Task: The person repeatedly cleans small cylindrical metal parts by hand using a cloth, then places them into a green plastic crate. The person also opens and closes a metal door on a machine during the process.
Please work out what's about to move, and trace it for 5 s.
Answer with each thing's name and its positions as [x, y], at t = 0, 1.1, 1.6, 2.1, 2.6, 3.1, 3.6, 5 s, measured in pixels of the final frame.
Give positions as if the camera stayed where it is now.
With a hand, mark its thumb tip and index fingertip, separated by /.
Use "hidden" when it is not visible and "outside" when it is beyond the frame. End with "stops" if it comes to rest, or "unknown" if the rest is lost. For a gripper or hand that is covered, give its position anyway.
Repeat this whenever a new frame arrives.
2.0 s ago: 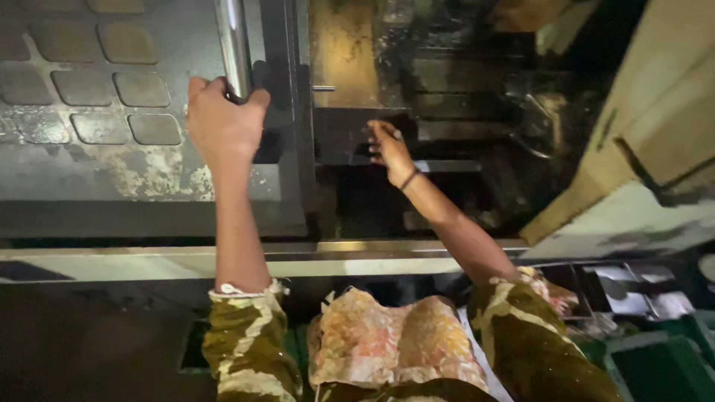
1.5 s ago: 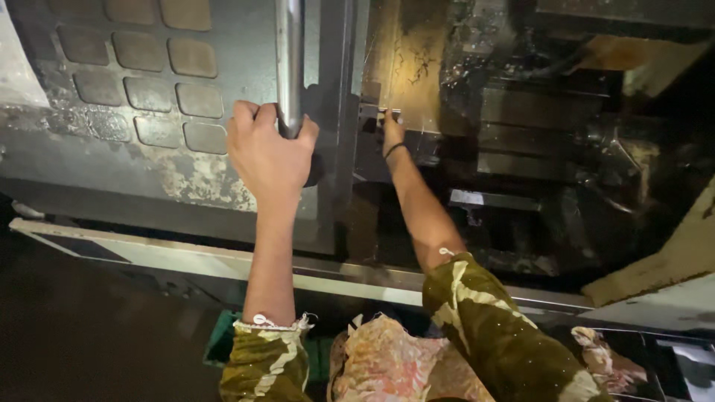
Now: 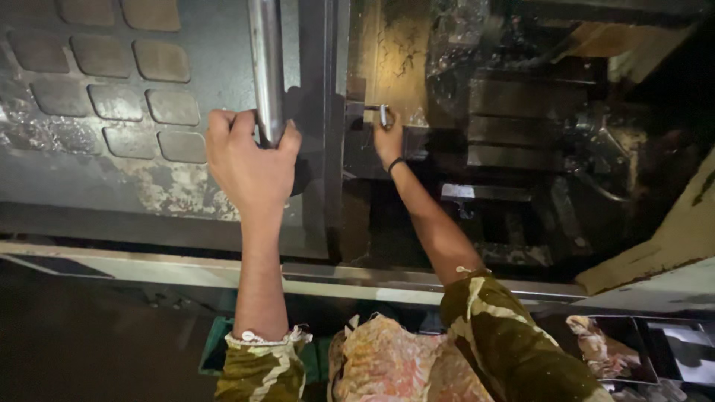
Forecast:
grey sliding machine door with steel handle: [162, 117] [175, 112] [183, 86] [296, 91] [435, 95] [470, 105] [449, 115] [449, 115]
small cylindrical steel pin: [383, 116] [388, 136] [591, 217] outside outside outside outside outside
small dark metal gauge block: hidden hidden hidden hidden hidden hidden [532, 324] [505, 389]
left hand: [293, 126]/[259, 121] [299, 123]/[277, 121] [284, 113]/[282, 108] [449, 146]/[436, 145] outside outside [539, 307]/[538, 309] [512, 362]/[521, 375]
right hand: [376, 116]/[386, 104] [387, 144]/[400, 121] [510, 201]/[511, 190] outside outside outside [651, 362]/[659, 359] [701, 354]/outside

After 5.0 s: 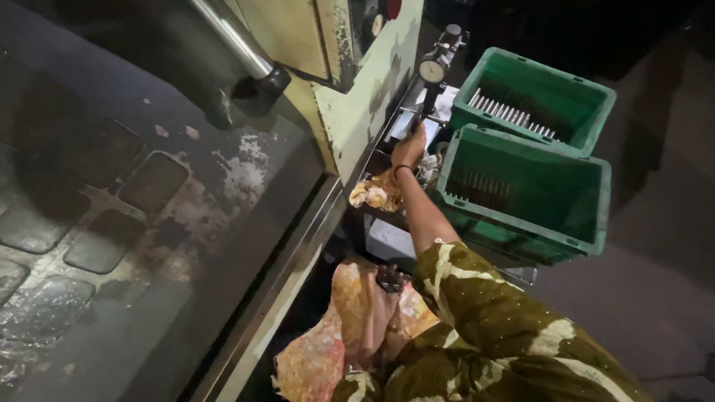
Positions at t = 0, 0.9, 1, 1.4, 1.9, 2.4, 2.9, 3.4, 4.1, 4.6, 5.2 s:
small cylindrical steel pin: [417, 123] [426, 112] [425, 112] [423, 113] [398, 140] [306, 277] [319, 308] [322, 309] [315, 320] [311, 325] [310, 330]
small dark metal gauge block: [389, 279] [390, 276] [390, 277] [391, 277] [385, 285] [319, 342] [321, 344] [318, 344] stops
left hand: [373, 262]/[384, 261] [374, 264]/[383, 263] [374, 264]/[383, 263] [373, 265]/[383, 263] [361, 269]/[378, 264] [297, 336]/[301, 328] [305, 336]/[302, 333] [292, 338]/[299, 329] [293, 339]/[299, 330] [288, 342]/[305, 339] [291, 335]/[311, 332]
right hand: [412, 132]/[420, 117] [423, 115]/[427, 105] [423, 116]/[427, 105] [420, 118]/[426, 107] [390, 137]/[399, 128] [306, 285]/[300, 279] [318, 307]/[312, 314] [323, 316]/[313, 307] [319, 320]/[314, 319] [320, 329]/[313, 325] [317, 332]/[312, 329]

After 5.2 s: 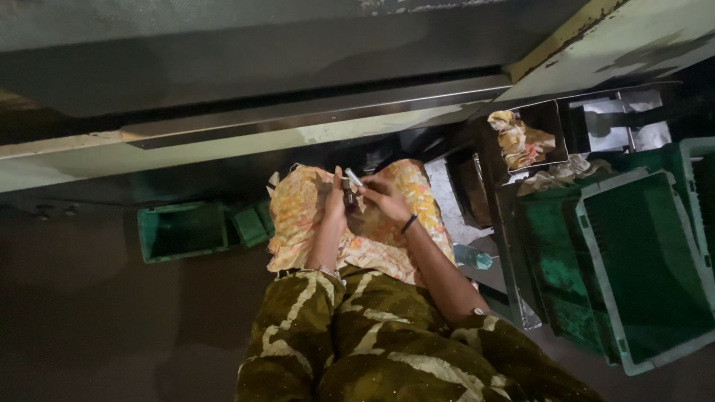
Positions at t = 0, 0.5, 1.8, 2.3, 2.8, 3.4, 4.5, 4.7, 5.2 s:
small cylindrical steel pin: [357, 182] [353, 193] [356, 193] [359, 185] [357, 181] [357, 190] [357, 200] [359, 205] [354, 205]
left hand: [337, 170]/[350, 185] [339, 171]/[349, 181] [345, 171]/[356, 185] [347, 178]/[358, 183] [351, 181]/[349, 183] [354, 186]/[362, 178] [354, 180]/[359, 181] [352, 175]/[357, 176] [340, 173]/[344, 175]
right hand: [361, 190]/[359, 184] [360, 196]/[359, 191] [363, 189]/[365, 187] [368, 184]/[368, 181] [363, 186]/[365, 181] [364, 192]/[364, 200] [348, 207]/[360, 207] [352, 208]/[359, 208] [350, 210]/[352, 199]

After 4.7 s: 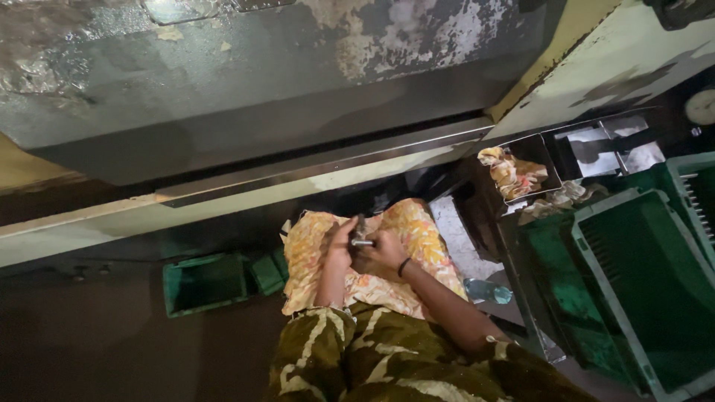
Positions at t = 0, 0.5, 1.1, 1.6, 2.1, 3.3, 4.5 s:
small cylindrical steel pin: [364, 242] [359, 243] [372, 229] [380, 224] [369, 224] [365, 220] [353, 230]
left hand: [355, 215]/[360, 215] [344, 213]/[349, 215] [341, 208]/[347, 213] [348, 215]/[354, 217] [358, 219]/[369, 225] stops
right hand: [358, 246]/[365, 246] [355, 247]/[357, 237] [371, 232]/[375, 230] [379, 227]/[382, 225] [367, 228]/[375, 221] [371, 227]/[373, 220] [362, 234]/[365, 229]

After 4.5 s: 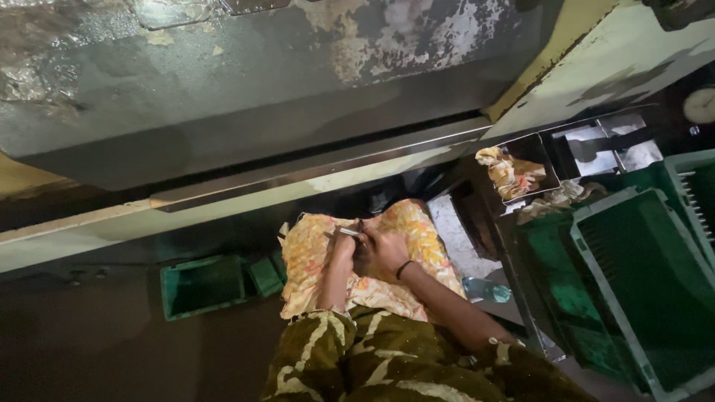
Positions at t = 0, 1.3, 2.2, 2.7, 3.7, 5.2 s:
small cylindrical steel pin: [352, 233] [358, 233] [367, 230] [370, 228] [359, 243] [374, 228]
left hand: [357, 219]/[361, 227] [359, 218]/[365, 221] [353, 217]/[338, 216] [354, 220]/[361, 219] [345, 217]/[354, 222] [332, 218]/[355, 209]
right hand: [361, 237]/[364, 232] [360, 242]/[368, 234] [364, 236]/[365, 232] [367, 233]/[377, 221] [361, 249]/[356, 235] [361, 233]/[375, 251]

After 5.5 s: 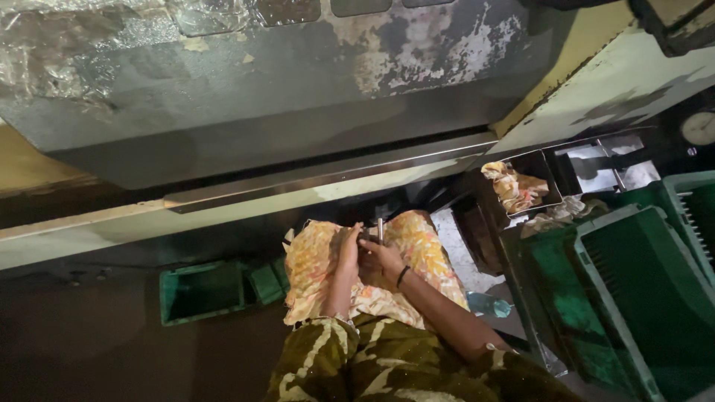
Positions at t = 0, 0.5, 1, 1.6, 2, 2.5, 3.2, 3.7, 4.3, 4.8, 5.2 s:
small cylindrical steel pin: [380, 232] [366, 236] [364, 234] [358, 227] [351, 235] [357, 234] [361, 243] [365, 240] [365, 236] [362, 240] [367, 235]
small dark metal gauge block: [365, 240] [355, 245] [355, 243] [360, 248] [350, 248] [357, 250] [355, 253] [359, 254] stops
left hand: [357, 224]/[362, 224] [349, 224]/[356, 227] [347, 225]/[355, 230] [355, 224]/[364, 225] [341, 222]/[354, 222] [354, 223]/[359, 222] [352, 226]/[357, 226] [356, 229]/[361, 228] [358, 230]/[361, 222] [359, 227]/[362, 222] [359, 234]/[362, 228]
right hand: [362, 241]/[365, 247] [358, 247]/[354, 242] [356, 248]/[353, 242] [363, 243]/[363, 233] [373, 233]/[369, 233] [360, 240]/[358, 240] [360, 238]/[357, 232] [363, 240]/[359, 231] [363, 258]/[358, 244] [364, 245]/[369, 235] [361, 244]/[363, 236]

